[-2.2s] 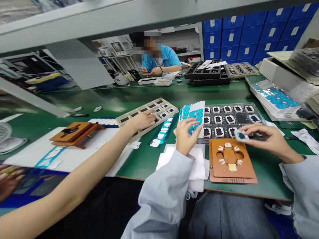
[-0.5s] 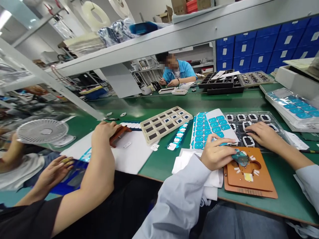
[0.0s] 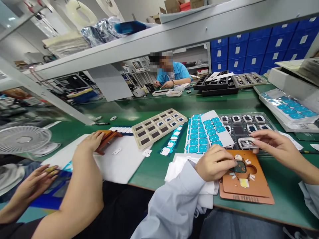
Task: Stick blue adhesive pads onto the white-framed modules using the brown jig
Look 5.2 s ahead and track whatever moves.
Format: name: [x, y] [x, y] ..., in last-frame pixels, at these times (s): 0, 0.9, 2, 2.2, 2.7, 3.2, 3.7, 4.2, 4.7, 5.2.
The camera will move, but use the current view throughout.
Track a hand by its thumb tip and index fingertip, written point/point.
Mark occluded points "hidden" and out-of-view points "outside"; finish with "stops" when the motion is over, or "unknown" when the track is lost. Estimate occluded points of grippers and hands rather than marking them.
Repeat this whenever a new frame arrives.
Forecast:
white-framed module: [247, 143] [254, 167] [251, 166] [241, 167] [241, 170] [245, 165] [248, 140] hidden hidden hidden
blue adhesive pad: [239, 167] [237, 169] [240, 170] [241, 168] [240, 171] [245, 165] [248, 141] hidden hidden hidden
white sheet of blue adhesive pads: [216, 129] [216, 129] [216, 129] [216, 129] [216, 129] [216, 129] [214, 130] [211, 133] [208, 133] [210, 131]
left hand: [231, 166]/[237, 166] [229, 167]/[240, 172] [243, 196]/[239, 172] [244, 185]/[234, 154] [242, 183]/[236, 161] [246, 194]/[247, 153] [228, 149]/[222, 133] [221, 151]/[207, 118] [221, 157]/[212, 124] unknown
right hand: [253, 142]/[248, 137] [261, 175]/[260, 171] [258, 178]/[251, 166] [248, 178]/[245, 169] [246, 176]/[246, 171] [246, 175]/[247, 156] [248, 144]/[250, 134] [228, 138]/[224, 118] [218, 148]/[213, 132] unknown

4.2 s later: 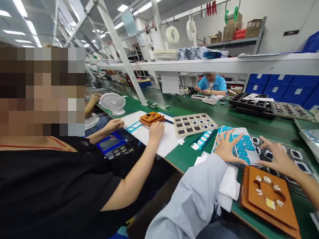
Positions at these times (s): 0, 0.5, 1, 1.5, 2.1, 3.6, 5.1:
white-framed module: [277, 167] [277, 167] [277, 167] [277, 167] [277, 168] [287, 180] [276, 182]
blue adhesive pad: hidden hidden hidden hidden [231, 147] [267, 185] [270, 187]
white sheet of blue adhesive pads: [244, 146] [242, 145] [243, 145] [244, 145] [243, 141] [244, 138] [244, 138]
left hand: [250, 166]/[244, 132] [248, 171]/[248, 139] unknown
right hand: [259, 158]/[259, 138] [245, 163]/[243, 147] unknown

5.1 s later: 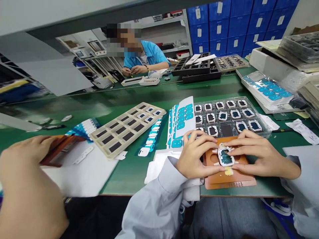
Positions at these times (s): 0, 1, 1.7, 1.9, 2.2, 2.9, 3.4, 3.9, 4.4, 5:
white-framed module: [226, 156] [240, 142] [236, 124] [210, 129] [206, 137] [208, 144] [213, 146] [210, 144] [211, 143] [230, 118]
blue adhesive pad: [226, 157] [240, 142] [236, 124] [209, 130] [207, 137] [209, 144] [214, 147] [211, 144] [211, 144] [230, 119]
left hand: [228, 170]/[219, 150] [200, 131]/[199, 118] [201, 127]/[196, 117] [208, 145]/[206, 121] [209, 150]/[204, 129] [213, 159]/[208, 135] [217, 167]/[212, 140] [211, 155]/[210, 134] [213, 153]/[211, 137] [193, 129]/[181, 118]
right hand: [232, 165]/[226, 157] [251, 148]/[242, 143] [244, 129]/[236, 116] [219, 138]/[211, 124] [211, 140]/[207, 131] [210, 138]/[211, 138] [207, 142]/[218, 140] [212, 150]/[213, 138] [209, 141]/[215, 139] [228, 119]/[229, 113]

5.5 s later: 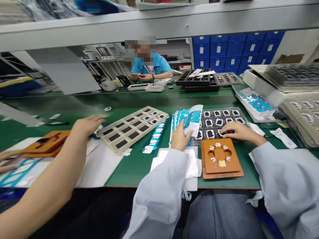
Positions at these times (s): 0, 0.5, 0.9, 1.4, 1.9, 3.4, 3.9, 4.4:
white-framed module: [236, 113] [236, 113] [237, 113] [234, 138] [233, 139] hidden hidden [224, 146]
blue adhesive pad: hidden hidden hidden [214, 134] [222, 151] hidden hidden [223, 152]
white sheet of blue adhesive pads: [194, 118] [202, 119] [205, 120] stops
left hand: [195, 130]/[187, 120] [196, 129]/[198, 124] [199, 132]/[197, 123] [204, 136]/[209, 131] [218, 152]/[220, 154] [158, 119]/[157, 127] unknown
right hand: [228, 136]/[225, 136] [236, 117]/[235, 115] [240, 115]/[239, 116] [238, 143]/[236, 142] [236, 149]/[235, 132] unknown

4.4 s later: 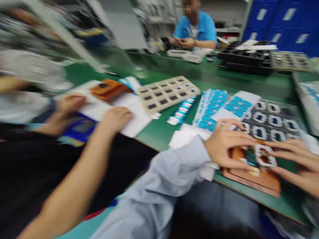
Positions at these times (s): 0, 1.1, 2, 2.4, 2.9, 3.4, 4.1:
white-framed module: [265, 156] [252, 158] [268, 134] [239, 133] [243, 135] stops
blue adhesive pad: [251, 157] [252, 160] [268, 134] [239, 136] [246, 138] stops
left hand: [254, 173]/[255, 150] [251, 178]/[255, 151] [246, 133]/[246, 124] [238, 139]/[237, 138] [245, 149]/[237, 135] [244, 148]/[247, 127] [244, 149]/[245, 127]
right hand: [269, 167]/[268, 159] [256, 169]/[257, 159] [263, 149]/[271, 127] [238, 146]/[244, 128] [246, 138]/[249, 144] [247, 139]/[252, 144] [248, 138]/[254, 145]

